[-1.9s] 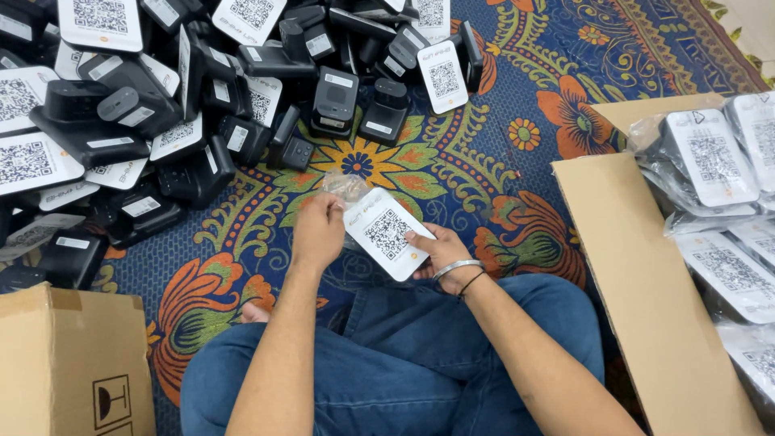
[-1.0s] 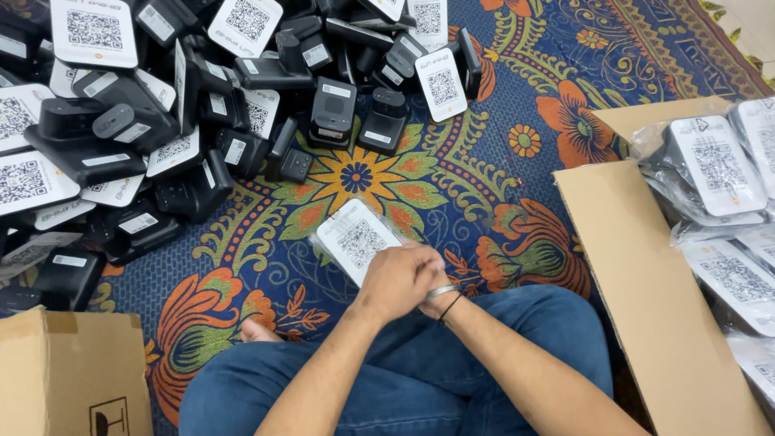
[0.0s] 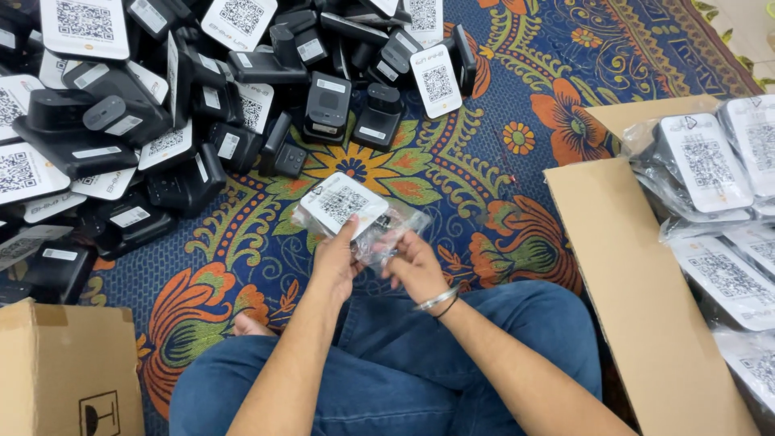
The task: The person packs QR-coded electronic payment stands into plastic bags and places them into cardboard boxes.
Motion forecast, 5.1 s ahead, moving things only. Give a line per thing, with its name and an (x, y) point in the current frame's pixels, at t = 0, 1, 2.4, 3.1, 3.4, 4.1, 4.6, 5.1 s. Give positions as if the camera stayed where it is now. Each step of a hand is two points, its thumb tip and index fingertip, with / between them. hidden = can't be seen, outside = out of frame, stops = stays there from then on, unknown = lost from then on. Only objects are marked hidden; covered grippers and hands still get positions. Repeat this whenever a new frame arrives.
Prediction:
black payment stand with white QR face: (344, 208) (342, 206) (386, 219) (423, 226) (562, 226) outside (744, 242) outside
clear plastic bag: (361, 218) (360, 223) (383, 220) (424, 221) (556, 221) (772, 255) (740, 241) outside
left hand: (355, 218)/(361, 223) (338, 212)/(348, 217) (376, 254)/(377, 249) (405, 240)/(408, 229) (524, 259)/(515, 223) (667, 291)/(680, 252) (653, 294)/(660, 244) (577, 244)/(577, 220)
right hand: (389, 253)/(386, 244) (436, 214)/(422, 216) (420, 239)/(405, 217) (424, 242)/(415, 231) (515, 251)/(565, 219) (702, 282)/outside (683, 273)/outside (589, 253)/(683, 187)

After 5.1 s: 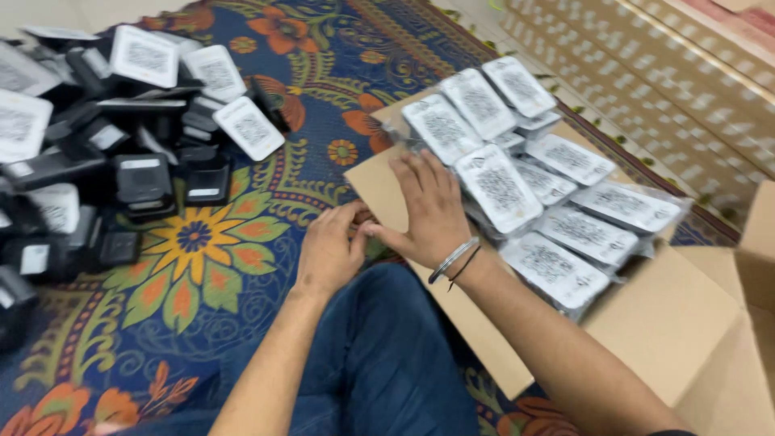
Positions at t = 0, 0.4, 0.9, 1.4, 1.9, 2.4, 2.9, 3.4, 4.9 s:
clear plastic bag: hidden hidden hidden outside outside outside (184, 282) (195, 274) (207, 304)
left hand: (368, 227)/(362, 208) outside outside outside outside outside (105, 308)/(116, 300) (119, 282)/(125, 279) (175, 287)/(170, 279)
right hand: (371, 230)/(400, 157) (94, 412)/(56, 368) outside outside outside outside (240, 248)/(231, 242) (254, 218)/(239, 235) (229, 270)/(223, 266)

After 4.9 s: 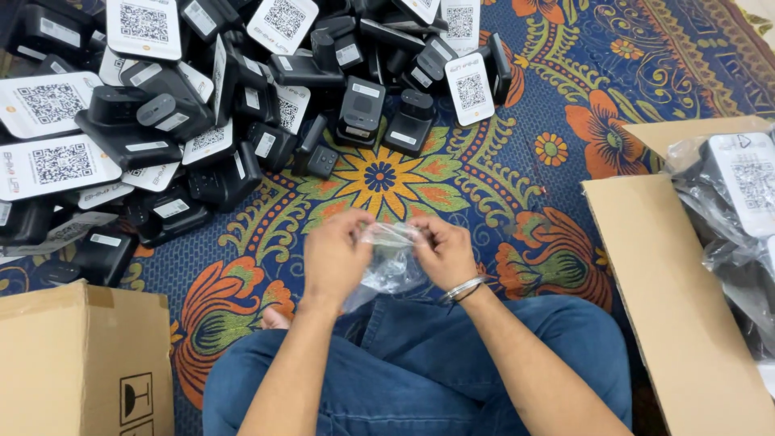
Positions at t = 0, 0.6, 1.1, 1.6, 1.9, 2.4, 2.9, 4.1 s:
black payment stand with white QR face: (315, 150) (315, 150) (323, 154) (419, 229) (368, 265) (386, 258) (407, 228) (388, 230)
clear plastic bag: (387, 258) (249, 249) (307, 219) (337, 257) (319, 255) (318, 237) (404, 231) (399, 251)
left hand: (373, 232)/(369, 221) (291, 199)/(266, 202) (303, 190)/(298, 209) (333, 201)/(336, 199) (323, 214)/(336, 217) (359, 228)/(353, 221) (448, 284)/(454, 274) (383, 237)/(383, 228)
right hand: (415, 233)/(410, 226) (309, 159)/(340, 128) (334, 149)/(340, 141) (449, 255)/(430, 241) (393, 278)/(382, 260) (396, 273)/(398, 258) (414, 254)/(405, 243) (485, 254)/(492, 235)

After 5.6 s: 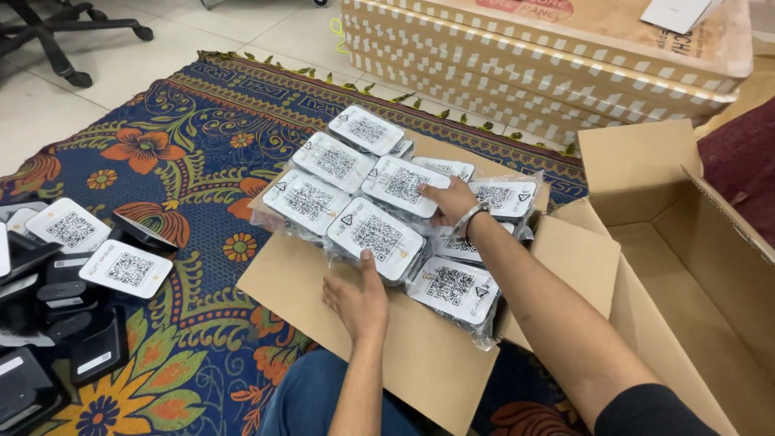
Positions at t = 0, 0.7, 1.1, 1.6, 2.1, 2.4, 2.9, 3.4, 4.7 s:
cardboard box full of bagged stands: (406, 254) (406, 254) (406, 254) (406, 254) (402, 250) (417, 237) (443, 193) (446, 160) (450, 186)
empty open cardboard box: (684, 272) (684, 272) (684, 272) (684, 272) (684, 272) (684, 272) (684, 272) (684, 272) (754, 328)
left hand: (373, 257)/(326, 276) (366, 260)/(318, 284) (363, 263)/(316, 286) (358, 300)/(309, 303) (363, 287)/(326, 288) (358, 271)/(336, 260) (389, 218)/(376, 204) (402, 194)/(381, 181) (471, 305)/(465, 279)
right hand: (421, 182)/(433, 178) (525, 177)/(517, 174) (481, 194)/(492, 191) (528, 194)/(525, 187) (527, 231)/(531, 229) (544, 256)/(548, 254) (564, 218)/(572, 219) (556, 168)/(562, 166) (645, 278)/(667, 278)

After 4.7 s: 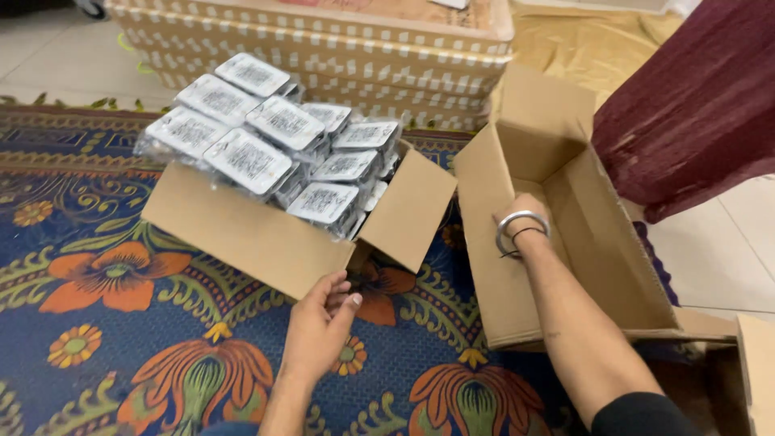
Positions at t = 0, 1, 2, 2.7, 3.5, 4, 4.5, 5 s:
empty open cardboard box: (569, 230) (162, 405) (226, 343) (248, 363) (261, 349) (267, 331) (256, 330) (260, 318)
left hand: (357, 300)/(346, 276) (143, 432)/outside (196, 352)/(138, 394) (217, 361)/(143, 368) (273, 358)/(242, 343) (223, 360)/(130, 402) (199, 375)/(187, 391) (211, 370)/(202, 376)
right hand: (497, 214)/(512, 208) (169, 432)/(178, 396) (195, 379)/(184, 354) (242, 299)/(250, 298) (330, 264)/(307, 244) (346, 251)/(340, 179) (335, 262)/(329, 213) (350, 221)/(346, 211)

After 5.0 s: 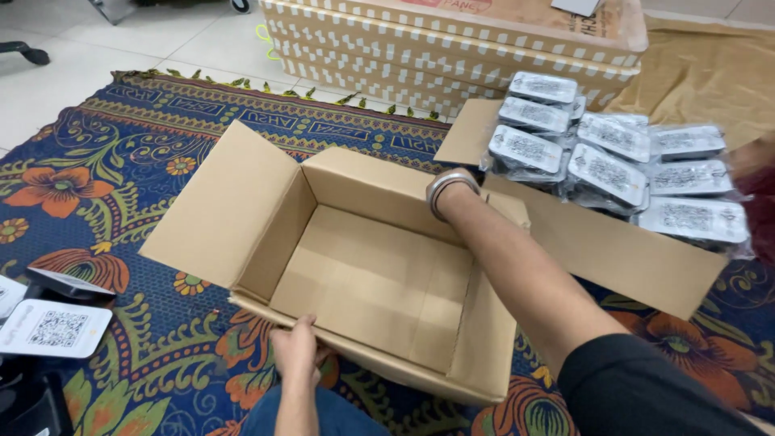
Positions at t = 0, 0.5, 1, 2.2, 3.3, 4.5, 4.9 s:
empty open cardboard box: (369, 279) (381, 282) (406, 283) (407, 294) (408, 302) (397, 267) (397, 267)
left hand: (309, 319)/(299, 324) (355, 316)/(291, 346) (345, 307)/(309, 344) (359, 328)/(295, 319) (419, 388)/(393, 353) outside outside
right hand: (453, 211)/(448, 202) (450, 230)/(453, 190) (549, 276)/(575, 244) (474, 259)/(506, 197) (452, 234)/(462, 222) (166, 421)/(169, 422) outside

